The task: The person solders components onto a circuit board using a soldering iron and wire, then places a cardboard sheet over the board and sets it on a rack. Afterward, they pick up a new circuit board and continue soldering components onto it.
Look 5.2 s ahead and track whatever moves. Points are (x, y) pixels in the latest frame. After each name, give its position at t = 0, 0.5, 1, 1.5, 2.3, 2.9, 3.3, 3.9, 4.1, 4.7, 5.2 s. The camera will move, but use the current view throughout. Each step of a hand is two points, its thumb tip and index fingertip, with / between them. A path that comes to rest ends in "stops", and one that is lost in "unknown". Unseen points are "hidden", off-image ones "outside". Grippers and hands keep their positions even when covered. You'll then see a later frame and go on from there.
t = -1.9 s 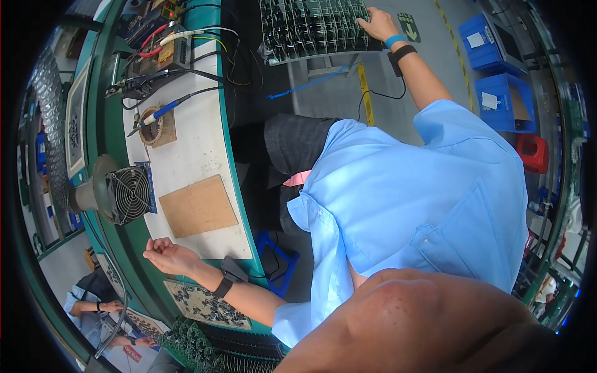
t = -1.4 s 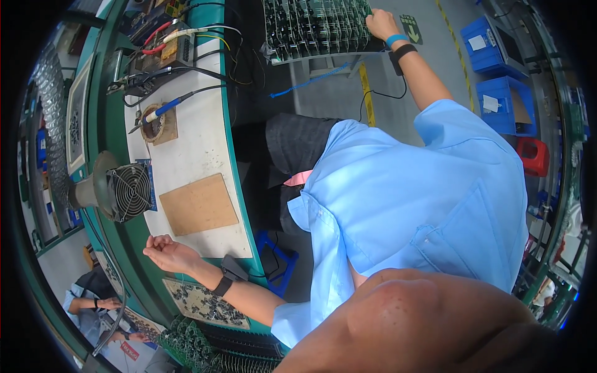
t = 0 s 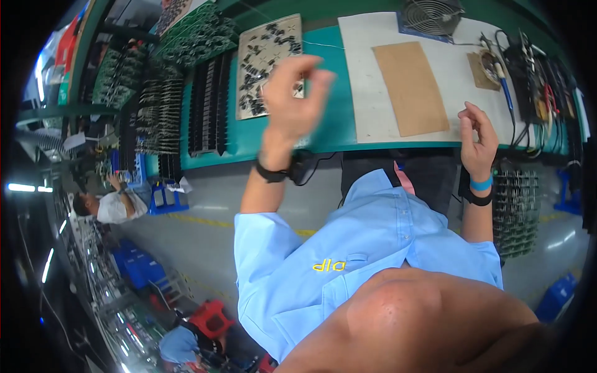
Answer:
green circuit board panel: (198, 35) (198, 35) (182, 69) (313, 87) (373, 90) (371, 96) (380, 93) (374, 99) (377, 97) (441, 92) (424, 98)
brown cardboard sheet: (411, 89) (411, 89) (404, 87) (421, 103) (400, 70) (392, 78) (396, 80) (395, 86) (395, 84) (445, 101) (422, 103)
left hand: (325, 68)/(312, 57) (171, 45)/(174, 36) (153, 64)/(156, 54) (265, 78)/(278, 69) (355, 94)/(353, 82) (357, 97)/(357, 83) (360, 96)/(359, 83) (358, 95)/(359, 80) (361, 89)/(364, 74) (460, 75)/(433, 57) (426, 86)/(414, 48)
right hand: (465, 120)/(466, 104) (458, 112)/(459, 97) (402, 127)/(414, 91) (429, 148)/(432, 113) (407, 129)/(408, 95) (403, 135)/(400, 101) (410, 132)/(409, 99) (420, 143)/(399, 109) (425, 139)/(402, 105) (456, 122)/(451, 99) (447, 142)/(435, 121)

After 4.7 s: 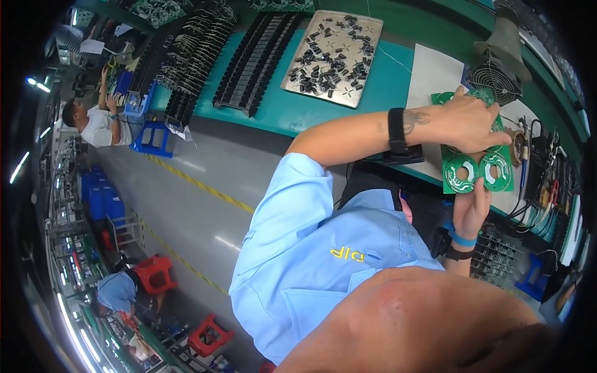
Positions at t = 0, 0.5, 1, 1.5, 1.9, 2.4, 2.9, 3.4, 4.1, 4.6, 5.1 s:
green circuit board panel: (474, 149) (461, 147) (450, 137) (452, 125) stops
brown cardboard sheet: (479, 159) (457, 152) (454, 134) stops
blue soldering iron: (525, 163) (525, 163) (525, 163) (525, 163) (525, 163) (531, 188) (485, 202) (480, 197) (478, 190) (479, 189) (482, 187)
thin solder wire: (396, 62) (396, 62) (396, 62) (396, 62) (395, 66) (376, 111) (394, 119) (407, 100) (410, 96) (411, 95) (407, 98)
left hand: (501, 146)/(484, 120) (470, 140)/(473, 104) (433, 136)/(441, 106) (406, 107)/(410, 85) (383, 58)/(386, 55) (403, 145)/(399, 142) (421, 154)/(423, 150) stops
right hand: (479, 180)/(482, 159) (465, 192)/(461, 170) (440, 203)/(433, 176) (442, 196)/(438, 165) (516, 186)/(507, 165) (529, 204)/(530, 192) (468, 229)/(472, 213) (463, 217)/(467, 204) (460, 212)/(463, 198) (462, 210)/(464, 197) (468, 200)/(470, 193)

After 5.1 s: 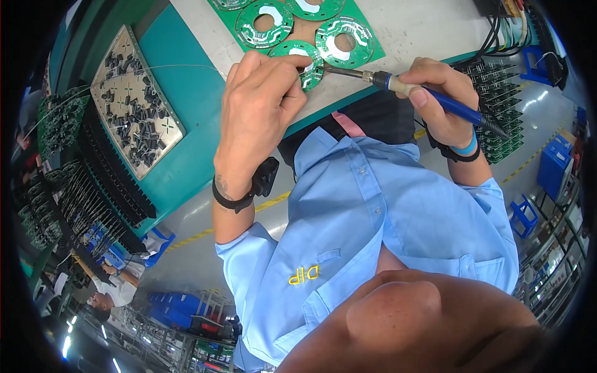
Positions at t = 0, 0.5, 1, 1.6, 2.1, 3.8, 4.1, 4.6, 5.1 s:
blue soldering iron: (407, 88) (400, 85) (399, 86) (423, 96) (421, 85) (396, 103) (404, 105) (483, 44) (419, 86)
thin solder wire: (203, 66) (204, 66) (204, 70) (204, 83) (215, 77) (211, 70) (210, 69) (197, 82) (208, 53)
left hand: (295, 88)/(290, 86) (296, 84)/(297, 81) (297, 83)/(297, 80) (291, 78)/(288, 74) (294, 76)/(294, 70) (297, 72)/(300, 66) (297, 72)/(299, 67) (287, 69)/(279, 63) (295, 62)/(291, 59)
right hand: (405, 93)/(400, 79) (405, 88)/(398, 73) (400, 89)/(398, 75) (428, 109)/(416, 87) (416, 101)/(399, 83) (398, 125)/(387, 110) (405, 128)/(396, 112) (471, 26)/(471, 3) (421, 114)/(411, 81)

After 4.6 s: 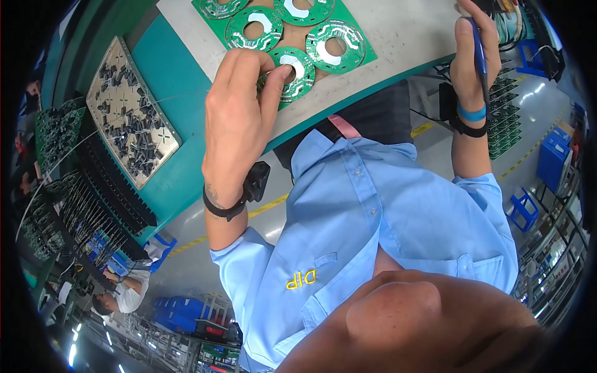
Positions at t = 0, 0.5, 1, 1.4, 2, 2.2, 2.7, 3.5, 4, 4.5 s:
blue soldering iron: (477, 42) (407, 97) (388, 92) (387, 90) (385, 97) (382, 95) (379, 99) (406, 81) (399, 80) (396, 84)
thin solder wire: (188, 94) (197, 66) (197, 70) (191, 71) (192, 41) (192, 41) (196, 36) (194, 52) (197, 55) (184, 58)
left hand: (278, 75)/(270, 70) (286, 67)/(282, 65) (289, 67)/(284, 63) (284, 64)/(277, 62) (281, 55)/(283, 47) (282, 54)/(283, 46) (287, 57)/(286, 45) (289, 56)/(289, 46) (293, 57)/(295, 47) (286, 46)/(277, 39)
right hand: (464, 22)/outside (414, 116)/(404, 83) (393, 105)/(382, 81) (395, 102)/(385, 83) (399, 112)/(379, 101) (395, 110)/(377, 99) (387, 114)/(371, 106) (414, 93)/(405, 69) (406, 90)/(398, 69) (405, 93)/(396, 75)

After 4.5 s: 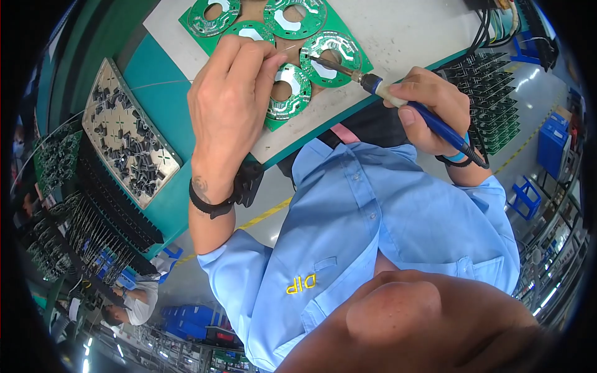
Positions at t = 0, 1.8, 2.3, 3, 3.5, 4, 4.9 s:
blue soldering iron: (394, 95) (350, 88) (348, 83) (361, 58) (362, 56) (365, 42) (385, 42)
thin solder wire: (177, 81) (163, 92) (162, 92) (167, 89) stops
left hand: (279, 61)/(270, 55) (253, 71)/(248, 65) (252, 68)/(249, 61) (258, 64)/(257, 53) (258, 64)/(258, 54) (257, 62)/(257, 52) (247, 53)/(243, 47)
right hand: (403, 104)/(393, 86) (356, 102)/(343, 82) (356, 97)/(344, 76) (374, 72)/(353, 54) (376, 68)/(354, 51) (387, 54)/(364, 41) (403, 55)/(383, 36)

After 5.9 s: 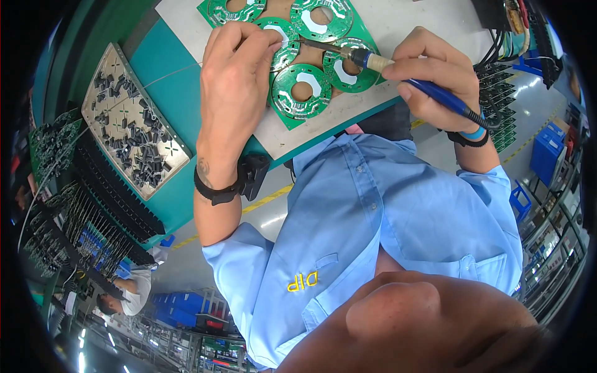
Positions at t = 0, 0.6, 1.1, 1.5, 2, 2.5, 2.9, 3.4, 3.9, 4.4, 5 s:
blue soldering iron: (388, 68) (384, 72) (436, 57) (477, 35) (390, 58) (376, 55) (375, 56) (389, 56) (376, 55) (393, 60) (373, 65)
thin solder wire: (176, 75) (167, 81) (169, 81) (171, 72) (176, 65) (179, 61) (156, 74) (164, 36) (186, 42) (177, 40) (180, 20)
right hand: (406, 91)/(387, 73) (400, 91)/(382, 77) (435, 90)/(428, 72) (480, 62)/(479, 35) (409, 77)/(392, 48) (390, 77)/(378, 49) (387, 77)/(376, 50) (399, 77)/(388, 48) (386, 75)/(374, 50) (406, 82)/(395, 55) (394, 87)/(369, 69)

